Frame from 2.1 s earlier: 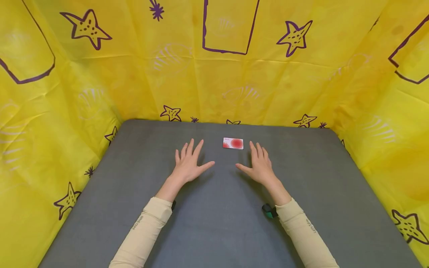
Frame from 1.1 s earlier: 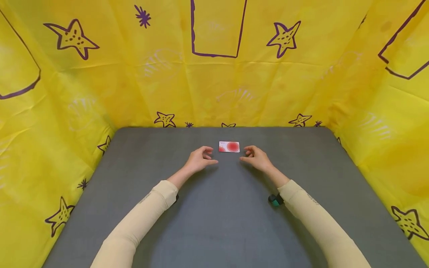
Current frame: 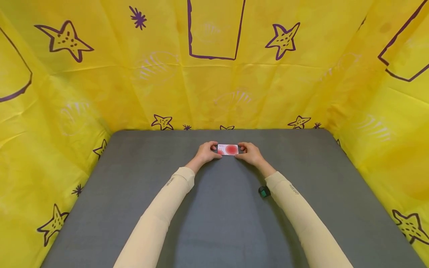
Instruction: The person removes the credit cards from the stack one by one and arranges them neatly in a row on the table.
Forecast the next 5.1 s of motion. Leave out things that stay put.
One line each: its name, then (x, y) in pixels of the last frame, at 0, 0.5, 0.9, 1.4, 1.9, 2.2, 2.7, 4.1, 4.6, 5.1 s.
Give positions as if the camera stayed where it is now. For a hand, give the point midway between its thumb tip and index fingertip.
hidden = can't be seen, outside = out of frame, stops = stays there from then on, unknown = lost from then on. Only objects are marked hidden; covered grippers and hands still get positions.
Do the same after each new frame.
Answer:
red and white credit card: (228, 150) (228, 150) (228, 150) (228, 149) (227, 150) (220, 153) (200, 162) (160, 175) stops
left hand: (217, 150) (218, 151) (218, 151) (218, 150) (216, 151) (209, 154) (189, 164) (148, 177) stops
right hand: (235, 151) (234, 152) (234, 152) (234, 150) (233, 152) (227, 154) (209, 163) (168, 177) stops

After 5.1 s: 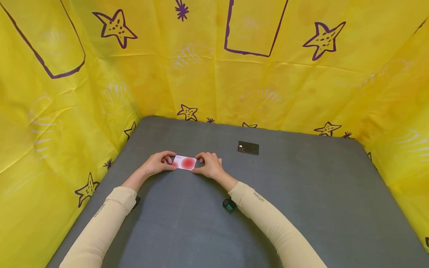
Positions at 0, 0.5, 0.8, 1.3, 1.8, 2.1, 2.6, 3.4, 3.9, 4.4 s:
left hand: (172, 162) (172, 163) (173, 163) (181, 165) (197, 170) (206, 173) (222, 179) (238, 179) (241, 166) (240, 153)
right hand: (190, 166) (191, 166) (192, 166) (197, 165) (210, 166) (220, 169) (237, 174) (254, 181) (258, 168) (258, 156)

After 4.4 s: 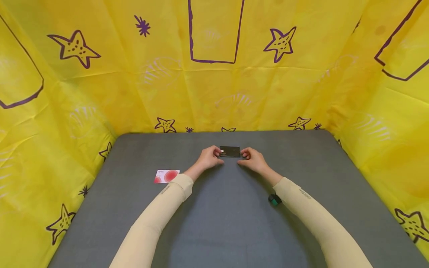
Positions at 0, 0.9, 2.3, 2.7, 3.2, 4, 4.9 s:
black credit card: (230, 151) (230, 151) (230, 150) (230, 151) (228, 153) (221, 163) (206, 175)
left hand: (220, 158) (220, 152) (221, 151) (220, 152) (218, 154) (210, 166) (194, 177)
right hand: (238, 158) (236, 152) (235, 151) (235, 152) (234, 154) (227, 166) (213, 176)

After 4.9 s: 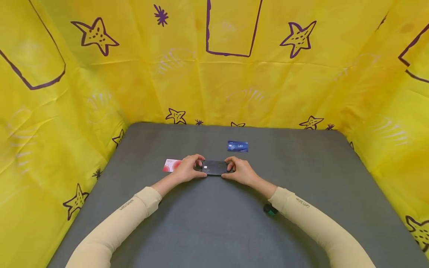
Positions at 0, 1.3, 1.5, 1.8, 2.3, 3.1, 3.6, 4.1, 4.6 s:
black credit card: (214, 167) (198, 166) (198, 166) (198, 166) (198, 166) (199, 166) (200, 166) (196, 162) (196, 162)
left hand: (203, 169) (188, 169) (187, 168) (186, 168) (186, 168) (187, 168) (194, 170) (204, 174) (215, 178)
right hand: (221, 170) (205, 170) (204, 170) (204, 170) (204, 170) (205, 170) (210, 171) (220, 173) (229, 175)

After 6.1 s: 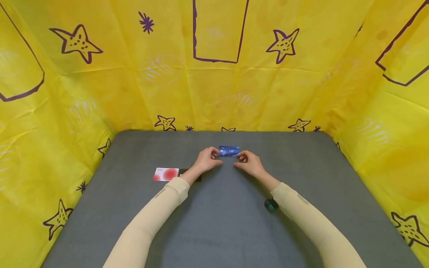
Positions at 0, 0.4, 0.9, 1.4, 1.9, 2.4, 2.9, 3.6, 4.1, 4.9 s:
blue credit card: (229, 151) (229, 151) (229, 151) (229, 151) (229, 151) (229, 150) (229, 149) (228, 151) (226, 156) (221, 165)
left hand: (218, 158) (218, 155) (219, 153) (220, 152) (220, 151) (220, 151) (220, 151) (218, 152) (216, 157) (211, 168)
right hand: (234, 161) (234, 156) (234, 153) (234, 153) (234, 153) (234, 152) (234, 151) (233, 153) (232, 158) (226, 169)

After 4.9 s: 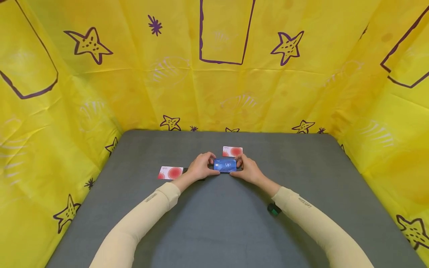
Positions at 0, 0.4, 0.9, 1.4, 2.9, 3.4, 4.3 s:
blue credit card: (225, 165) (223, 168) (220, 171) (217, 173) stops
left hand: (215, 167) (213, 170) (210, 175) (207, 176) (206, 176) (207, 175) (216, 162)
right hand: (230, 168) (229, 171) (226, 175) (224, 177) (223, 177) (224, 177) (235, 166)

